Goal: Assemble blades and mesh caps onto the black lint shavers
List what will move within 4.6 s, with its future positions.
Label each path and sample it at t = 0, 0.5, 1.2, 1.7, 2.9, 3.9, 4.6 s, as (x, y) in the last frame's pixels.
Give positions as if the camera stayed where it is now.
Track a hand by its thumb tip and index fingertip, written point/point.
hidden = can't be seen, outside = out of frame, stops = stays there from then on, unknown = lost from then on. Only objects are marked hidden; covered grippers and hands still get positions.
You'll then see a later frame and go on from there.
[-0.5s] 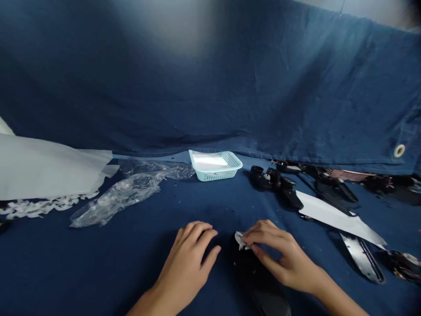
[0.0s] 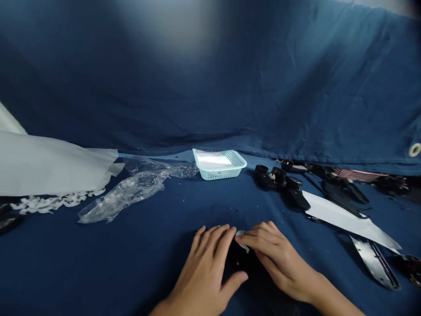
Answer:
white blade rotor: (242, 240) (241, 243) (245, 242) (248, 244) (248, 239) (247, 238) (252, 239)
round black mesh cap: hidden (201, 238) (201, 238) (201, 238) hidden (210, 243) (214, 240)
left hand: (242, 271)/(238, 231) (246, 263)/(240, 224) (239, 262)/(247, 248) (239, 263)/(249, 242) (221, 245)/(223, 224) (211, 245)/(215, 231) (216, 242)/(221, 225)
right hand: (258, 250)/(235, 241) (259, 251)/(235, 238) (257, 245)/(247, 231) (253, 243)/(246, 236) (258, 261)/(251, 249) (253, 261)/(256, 244) (254, 263)/(247, 237)

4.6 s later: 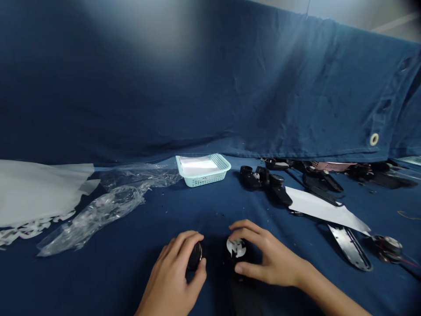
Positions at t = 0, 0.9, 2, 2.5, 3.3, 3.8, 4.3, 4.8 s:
white blade rotor: (236, 248) (231, 246) (229, 244) stops
round black mesh cap: (196, 255) (203, 258) (204, 257) (204, 256) (199, 244) (201, 250) (202, 250) (203, 253)
left hand: (200, 257)/(204, 237) (203, 262)/(209, 241) (205, 261)/(211, 241) (205, 260)/(210, 240) (197, 253)/(199, 227) (202, 256)/(206, 230) (202, 257)/(206, 232) (202, 258)/(205, 233)
right hand: (238, 273)/(231, 246) (236, 272)/(229, 244) (233, 268)/(224, 243) (232, 267)/(221, 245) (232, 266)/(223, 246) (233, 264)/(225, 239) (233, 265)/(231, 247) (234, 266)/(222, 245)

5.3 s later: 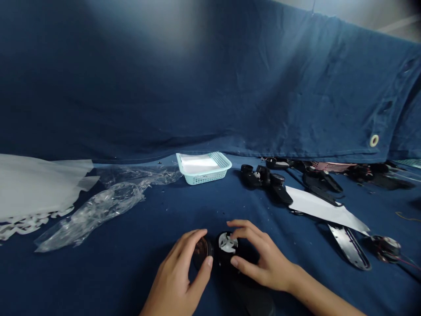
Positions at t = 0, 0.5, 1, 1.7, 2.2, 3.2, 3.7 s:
black lint shaver body: (244, 281) (243, 279) (239, 279) (239, 279) (227, 280) (229, 272) (261, 258)
white blade rotor: (228, 242) (227, 240) (227, 243) (226, 241) (225, 250) (236, 238) (239, 219)
left hand: (205, 256)/(208, 231) (206, 260)/(208, 236) (204, 264)/(208, 244) (205, 265)/(209, 245) (206, 265)/(213, 241) (205, 263)/(204, 240) (203, 257)/(206, 229)
right hand: (235, 263)/(230, 242) (234, 260)/(223, 245) (232, 262)/(225, 239) (231, 263)/(222, 240) (230, 281)/(225, 225) (235, 264)/(232, 225) (250, 215)/(231, 228)

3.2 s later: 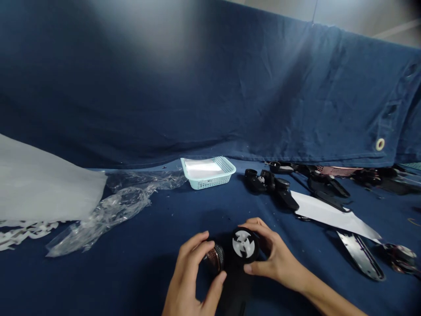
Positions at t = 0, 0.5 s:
black lint shaver body: (237, 279) (270, 265)
white blade rotor: (243, 244) (246, 224)
left hand: (214, 270)/(213, 246) (212, 263)/(214, 234)
right hand: (244, 271)/(239, 231) (257, 220)/(238, 234)

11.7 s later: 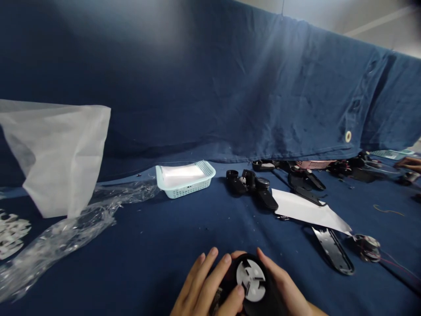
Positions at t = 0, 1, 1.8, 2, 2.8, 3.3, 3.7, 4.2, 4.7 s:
black lint shaver body: (262, 305) (293, 297) (290, 284) (290, 287) (288, 266) (258, 231) (249, 229) (242, 260) (251, 252)
white blade rotor: (251, 280) (283, 262) (282, 252) (279, 254) (261, 250) (235, 218) hidden hidden hidden
round black mesh cap: (218, 298) (224, 314) hidden hidden (246, 254) (204, 223) (221, 227) (214, 261) (219, 228)
left hand: (223, 295)/(239, 289) outside/(228, 283) unknown
right hand: (252, 249)/(232, 258) (279, 236)/(258, 237) (281, 230)/(261, 231) (279, 231)/(259, 232) (298, 259)/(278, 223) (267, 218)/(253, 193) (257, 253)/(247, 204) (246, 284)/(239, 270) (249, 206)/(226, 204)

